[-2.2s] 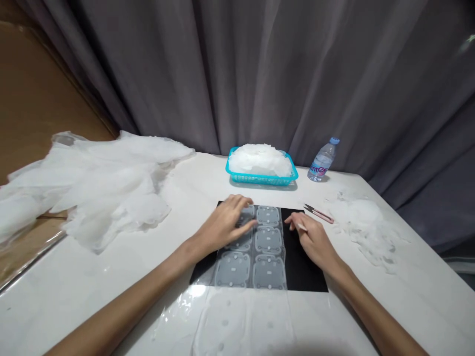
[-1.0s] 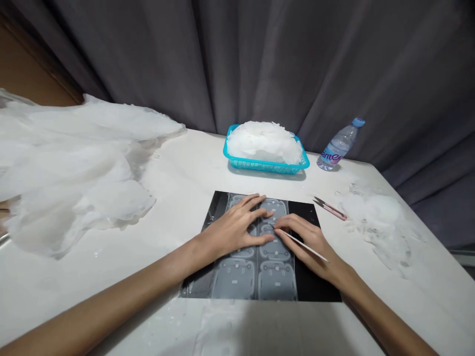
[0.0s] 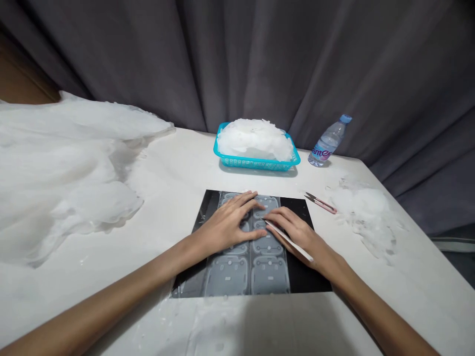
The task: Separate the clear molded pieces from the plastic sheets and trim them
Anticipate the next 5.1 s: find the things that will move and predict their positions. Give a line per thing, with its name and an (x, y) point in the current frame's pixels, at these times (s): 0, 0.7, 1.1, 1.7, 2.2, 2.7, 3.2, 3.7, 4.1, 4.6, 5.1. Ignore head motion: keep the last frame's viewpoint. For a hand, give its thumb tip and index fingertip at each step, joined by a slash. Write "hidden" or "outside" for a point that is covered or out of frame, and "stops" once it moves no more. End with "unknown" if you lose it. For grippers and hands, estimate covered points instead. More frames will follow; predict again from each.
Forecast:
white flat tweezers: (289, 242) (304, 237) (308, 229) (297, 227) (287, 232) (299, 222) (282, 206) (295, 218) (285, 211) (305, 243) (306, 248)
clear molded plastic sheet: (249, 259) (249, 257) (249, 259) (249, 256) (249, 257) (249, 256) (258, 267) (249, 257) (250, 262) (250, 258) (250, 258)
clear molded square piece: (268, 206) (261, 202) (261, 208) (260, 205) (259, 208) (266, 215) (269, 234) (263, 223) (266, 232) (269, 212) (268, 211)
left hand: (268, 234)/(263, 207) (259, 193)/(255, 208) (267, 205)/(256, 205) (272, 212)/(257, 199) (272, 214)/(265, 202) (270, 208)/(270, 211) (267, 231)/(269, 234) (273, 214)/(268, 217) (269, 229)/(268, 233) (263, 212)/(265, 210) (260, 212)/(267, 211)
right hand: (271, 229)/(261, 222) (278, 218)/(264, 209) (296, 203)/(281, 199) (275, 215)/(272, 219) (276, 215)/(276, 221) (278, 204)/(273, 193) (276, 193)/(275, 200) (274, 211)/(273, 218) (284, 196)/(283, 201) (281, 221)/(281, 222) (287, 219)/(281, 218)

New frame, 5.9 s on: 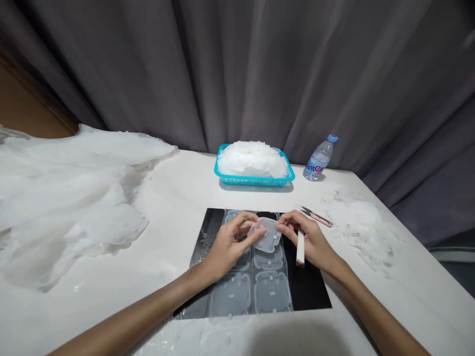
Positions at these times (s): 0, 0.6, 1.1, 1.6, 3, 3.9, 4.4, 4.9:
white flat tweezers: (301, 247) (300, 258) (299, 263) (304, 259) (373, 202) (260, 260) stops
clear molded plastic sheet: (252, 275) (252, 275) (252, 275) (252, 275) (252, 274) (256, 284) stops
clear molded square piece: (265, 234) (264, 234) (265, 234) (267, 238) (357, 209) hidden hidden hidden
left hand: (266, 231)/(259, 227) (263, 239)/(266, 233) (263, 238)/(267, 236) (260, 244)/(268, 241) (240, 246)/(240, 228) (237, 266)/(237, 232) stops
right hand: (279, 227)/(279, 228) (279, 234)/(280, 232) (278, 237)/(273, 227) (279, 237)/(281, 236) (363, 194)/(371, 206) (238, 250)/(236, 253) stops

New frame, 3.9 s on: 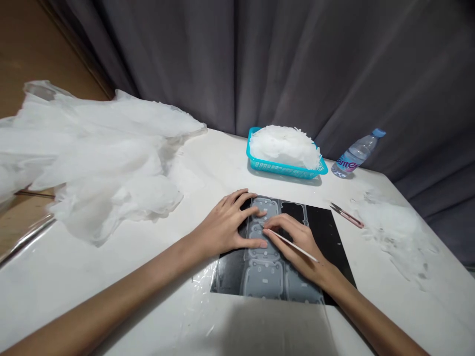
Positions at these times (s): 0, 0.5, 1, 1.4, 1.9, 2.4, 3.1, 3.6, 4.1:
white flat tweezers: (292, 245) (292, 248) (293, 247) (288, 246) (323, 223) (338, 258) (299, 238) (291, 241) (299, 238)
clear molded square piece: (265, 209) (265, 209) (265, 209) (265, 209) (284, 197) (265, 217) (265, 213) (263, 217) (270, 216)
left hand: (266, 248)/(264, 214) (267, 250)/(262, 213) (267, 249)/(262, 213) (264, 222)/(248, 216) (265, 220)/(253, 228) (275, 215)/(276, 224) (272, 209)/(275, 215) (279, 224)/(274, 232) (272, 212)/(272, 220)
right hand: (269, 232)/(267, 234) (272, 232)/(268, 234) (271, 233)/(264, 233) (267, 229)/(259, 215) (303, 199)/(294, 197) (297, 230)/(282, 220) (281, 222)/(280, 226) (280, 226)/(282, 231) (288, 222)/(291, 226)

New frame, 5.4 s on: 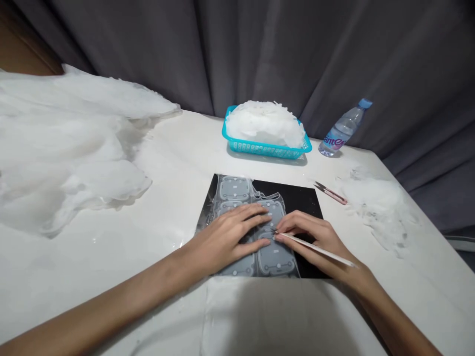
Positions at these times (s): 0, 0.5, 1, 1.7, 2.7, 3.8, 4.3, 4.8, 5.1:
white flat tweezers: (316, 249) (308, 262) (313, 261) (350, 244) (312, 249) (319, 226) (282, 237) (321, 233) (320, 255)
clear molded plastic sheet: (256, 255) (256, 258) (255, 257) (256, 250) (257, 256) (263, 264) (267, 262) (266, 264) (264, 264)
clear molded square piece: (270, 214) (270, 214) (270, 214) (281, 199) (264, 220) (259, 238) (264, 250) (269, 242) (269, 237)
left hand: (270, 245)/(273, 220) (269, 245)/(271, 218) (270, 247)/(271, 217) (265, 210)/(260, 212) (270, 213)/(264, 212) (270, 231)/(265, 221) (268, 248)/(268, 255) (269, 229)/(262, 238) (265, 224)/(260, 232)
right hand: (281, 237)/(279, 239) (280, 239)/(273, 243) (280, 240)/(273, 241) (298, 211)/(287, 208) (279, 225)/(277, 227) (290, 211)/(278, 211) (268, 214)/(267, 223) (288, 210)/(282, 210) (283, 235)/(283, 235)

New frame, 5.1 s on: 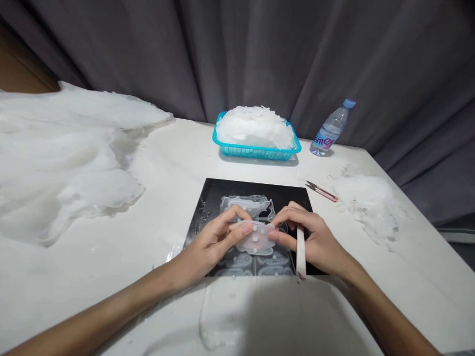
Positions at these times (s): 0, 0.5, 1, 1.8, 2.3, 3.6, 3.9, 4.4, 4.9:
white flat tweezers: (301, 251) (299, 242) (300, 245) (292, 231) (297, 215) stops
pink thread snips: (322, 192) (322, 192) (322, 192) (322, 192) (317, 188) (261, 221) (259, 221) (259, 226) (261, 222)
clear molded square piece: (255, 237) (259, 237) (256, 228) (244, 240) (251, 243) (253, 236) (255, 237) stops
left hand: (252, 225)/(249, 233) (257, 222)/(256, 225) (252, 219)/(250, 220) (261, 237)/(255, 231) (259, 237)/(253, 231) (254, 223)/(252, 227) (254, 223)/(253, 225) (253, 224)/(253, 224) (256, 227)/(253, 228)
right hand: (270, 234)/(271, 235) (275, 221)/(270, 217) (272, 226)/(270, 218) (281, 225)/(285, 215) (311, 191)/(308, 187) (272, 230)/(254, 230) (269, 234)/(254, 217) (269, 235)/(254, 216) (272, 232)/(252, 220)

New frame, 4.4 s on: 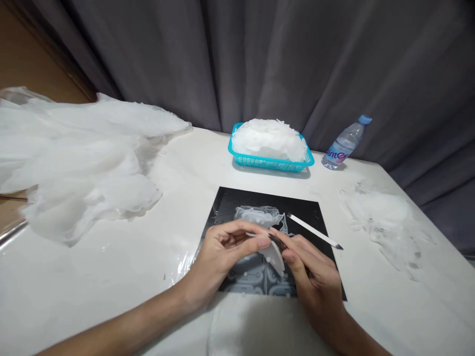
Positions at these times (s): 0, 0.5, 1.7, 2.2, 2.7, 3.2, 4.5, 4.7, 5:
white flat tweezers: (314, 231) (314, 231) (314, 231) (314, 231) (314, 231) (314, 231) (309, 230) (315, 243) (290, 236)
pink thread snips: (279, 242) (282, 238) (324, 205) (343, 220) stops
clear molded square piece: (272, 253) (274, 253) (265, 252) (268, 250) (318, 213) (366, 198) hidden hidden hidden
clear molded square piece: (257, 216) (257, 216) (257, 216) (257, 216) (255, 219) (261, 213) (250, 199) stops
left hand: (270, 238)/(269, 237) (273, 241)/(269, 241) (270, 236)/(266, 234) (267, 233)/(268, 228) (245, 207)/(230, 224) (257, 216)/(259, 209) (245, 255)/(257, 227) (246, 256)/(259, 226) (254, 259)/(260, 225)
right hand: (285, 251)/(270, 229) (289, 247)/(268, 234) (323, 205)/(322, 202) (286, 231)/(277, 220) (334, 207)/(331, 205) (384, 192)/(387, 194) (312, 234)/(321, 231) (314, 243)/(327, 248) (281, 237)/(276, 244)

